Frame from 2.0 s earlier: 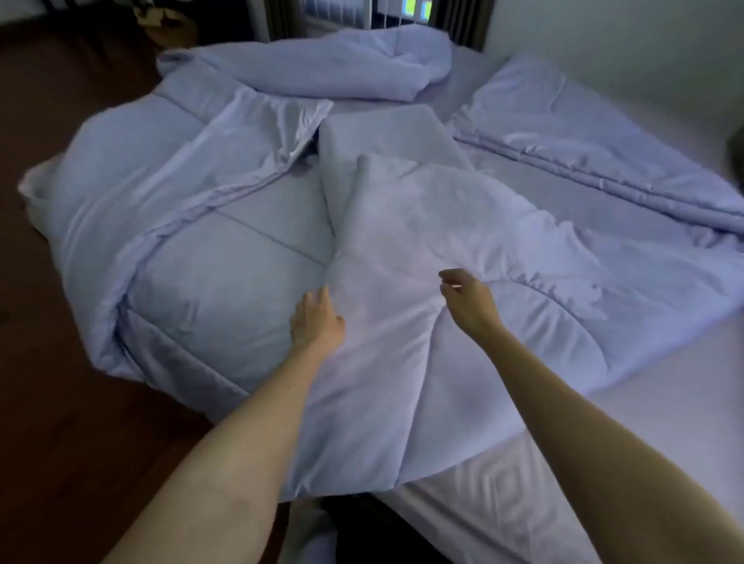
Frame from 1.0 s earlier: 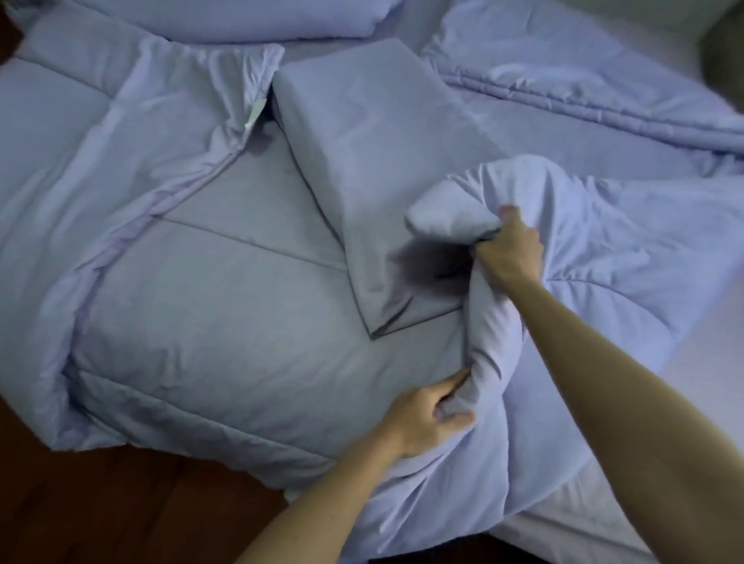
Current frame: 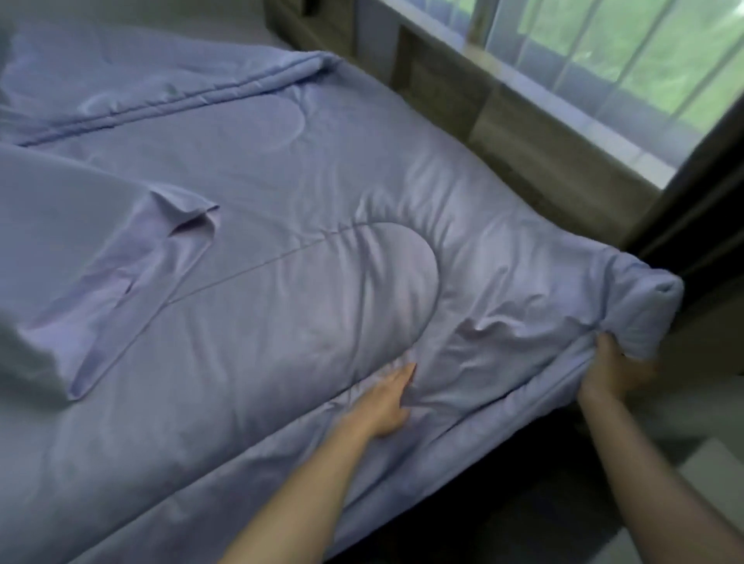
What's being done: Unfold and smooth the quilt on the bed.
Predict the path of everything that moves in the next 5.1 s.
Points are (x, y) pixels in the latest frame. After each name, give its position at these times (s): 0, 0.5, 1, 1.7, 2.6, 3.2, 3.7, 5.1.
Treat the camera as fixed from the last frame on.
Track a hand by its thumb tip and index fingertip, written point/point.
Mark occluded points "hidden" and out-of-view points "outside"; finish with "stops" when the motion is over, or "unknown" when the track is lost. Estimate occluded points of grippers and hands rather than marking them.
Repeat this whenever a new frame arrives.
lavender quilt: (279, 267) (295, 265) outside outside outside outside outside outside
left hand: (407, 405)/(407, 360) (427, 415)/(427, 382) (339, 332)/(350, 319) outside unknown
right hand: (603, 324)/(628, 333) (577, 358)/(572, 372) (404, 300)/(393, 290) outside unknown

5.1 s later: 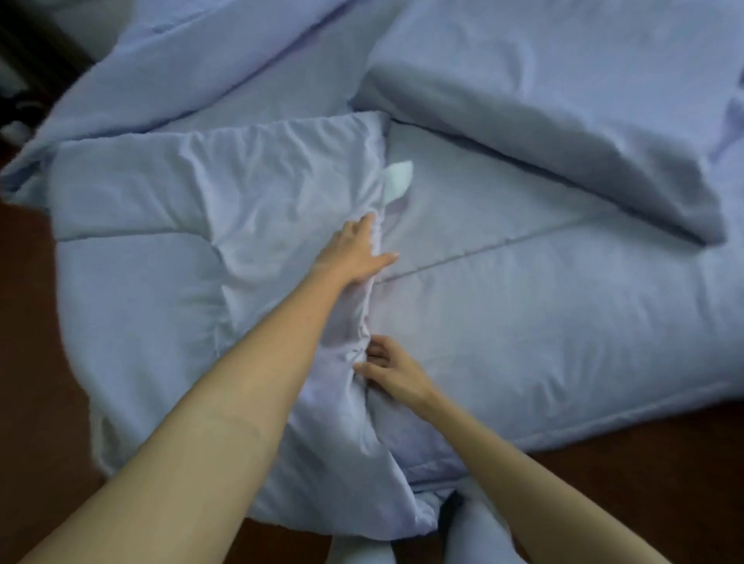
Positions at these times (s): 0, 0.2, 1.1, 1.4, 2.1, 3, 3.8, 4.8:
lavender quilt: (430, 233) (424, 233) (321, 265) (284, 287) (287, 289) (333, 163) stops
left hand: (385, 262)/(369, 219) (339, 251)/(365, 218) outside outside outside outside outside outside
right hand: (356, 372)/(361, 349) (329, 381)/(349, 344) outside outside outside outside outside outside

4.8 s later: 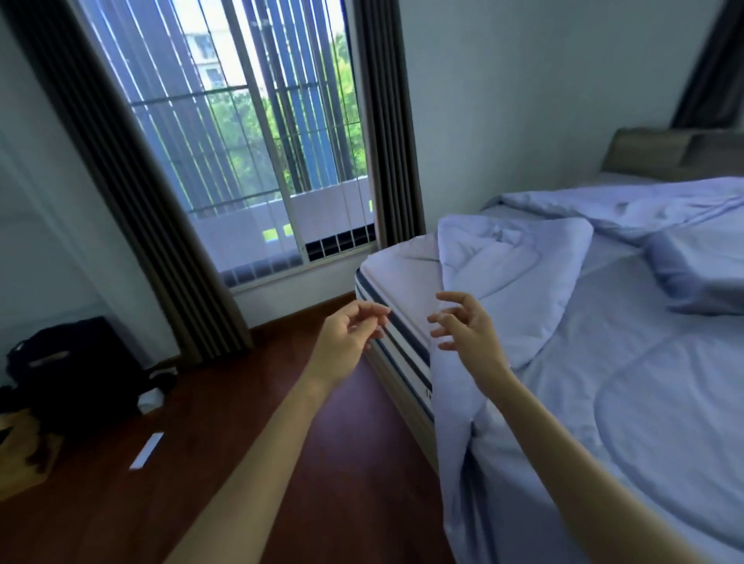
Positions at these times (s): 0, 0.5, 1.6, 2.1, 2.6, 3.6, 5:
lavender quilt: (628, 337) (628, 337) (631, 350) (597, 323) (574, 306) (491, 294) (470, 233)
left hand: (371, 315)/(386, 309) (351, 252)/(359, 251) (479, 281)/(488, 283) (490, 298)/(510, 280) (424, 257)/(426, 259) (302, 278)/(302, 275) (321, 164)/(321, 163)
right hand: (440, 311)/(436, 295) (406, 257)/(404, 250) (496, 336)/(531, 366) (387, 303)/(386, 308) (359, 330)/(372, 339) (312, 331)/(319, 340) (331, 171)/(332, 167)

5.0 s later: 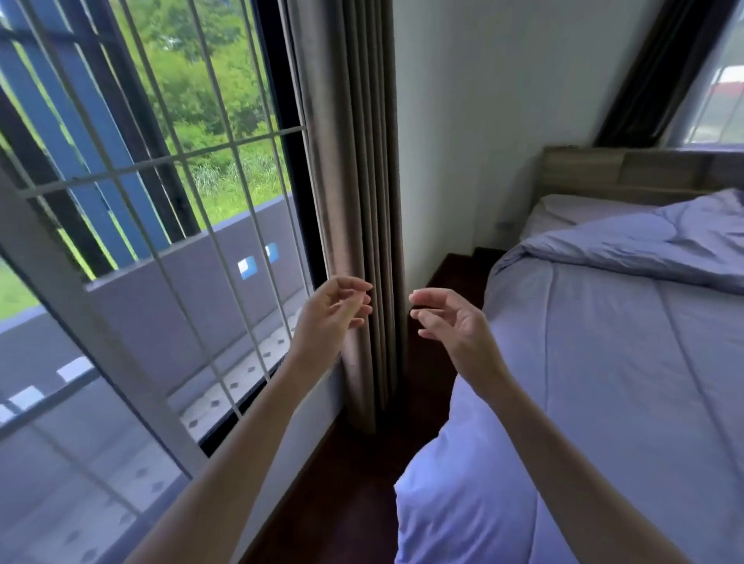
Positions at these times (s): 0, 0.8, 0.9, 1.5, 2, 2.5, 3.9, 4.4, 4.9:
lavender quilt: (639, 361) (639, 361) (639, 361) (639, 361) (639, 361) (639, 361) hidden hidden (600, 180)
left hand: (357, 291)/(367, 288) (370, 206)/(378, 201) (385, 206)/(392, 202) (495, 179)/(501, 178) (533, 186)/(539, 185) (554, 195)/(557, 194) unknown
right hand: (418, 312)/(411, 295) (410, 229)/(409, 216) (425, 227)/(424, 214) (534, 182)/(536, 173) (576, 197)/(578, 190) (591, 224)/(592, 220) unknown

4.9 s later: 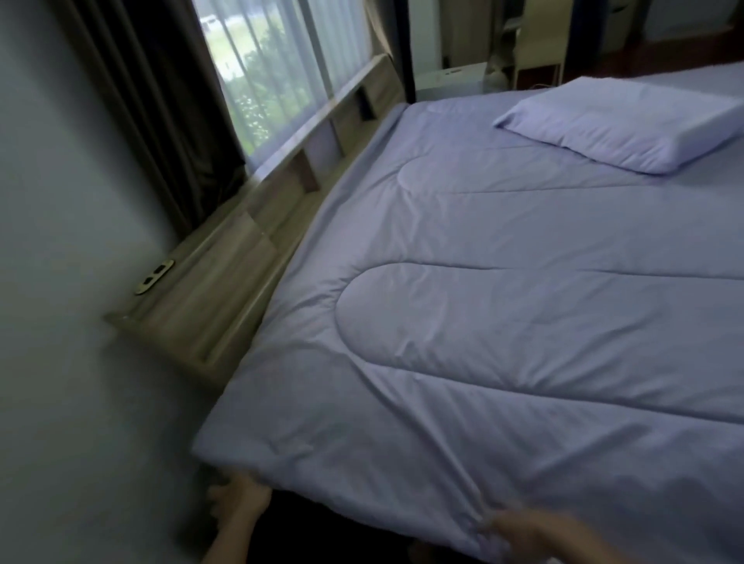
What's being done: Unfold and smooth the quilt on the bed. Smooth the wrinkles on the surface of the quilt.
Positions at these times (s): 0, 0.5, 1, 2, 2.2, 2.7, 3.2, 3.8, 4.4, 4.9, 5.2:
lavender quilt: (535, 256) (495, 247) (422, 260) (453, 292) (467, 293) (500, 289) (496, 299) (623, 235) stops
left hand: (261, 496)/(235, 492) (285, 389)/(283, 381) (280, 328)/(277, 332) (338, 340)/(338, 327) (314, 344)/(305, 333) (435, 374)/(437, 353) (397, 320)/(386, 307) (448, 318)/(453, 320) (630, 225)/(654, 232) outside outside
right hand: (487, 534)/(467, 509) (435, 407)/(427, 391) (366, 336)/(379, 317) (389, 328)/(396, 313) (489, 358)/(506, 345) (480, 339)/(487, 330) (561, 326)/(570, 311) (640, 401)/(643, 400) outside/(728, 259) outside outside

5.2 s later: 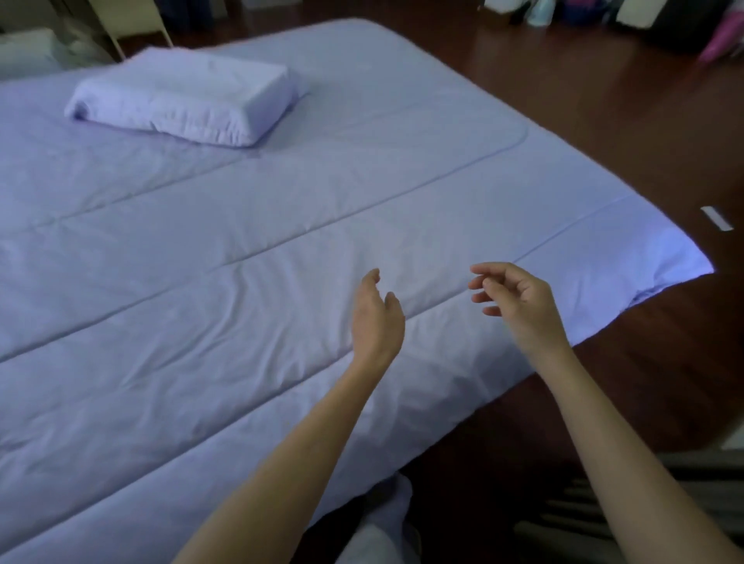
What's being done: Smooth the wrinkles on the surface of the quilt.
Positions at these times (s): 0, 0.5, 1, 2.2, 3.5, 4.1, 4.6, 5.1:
lavender quilt: (267, 221) (276, 245) (314, 249) (365, 239) (405, 162) stops
left hand: (386, 293)/(373, 269) (299, 349)/(274, 334) (242, 330)/(219, 330) (434, 283)/(415, 267) (455, 251)/(438, 257) outside outside outside
right hand: (487, 282)/(470, 271) (382, 271)/(370, 265) (383, 293)/(379, 272) (495, 227)/(480, 217) (661, 202)/(650, 203) outside outside outside

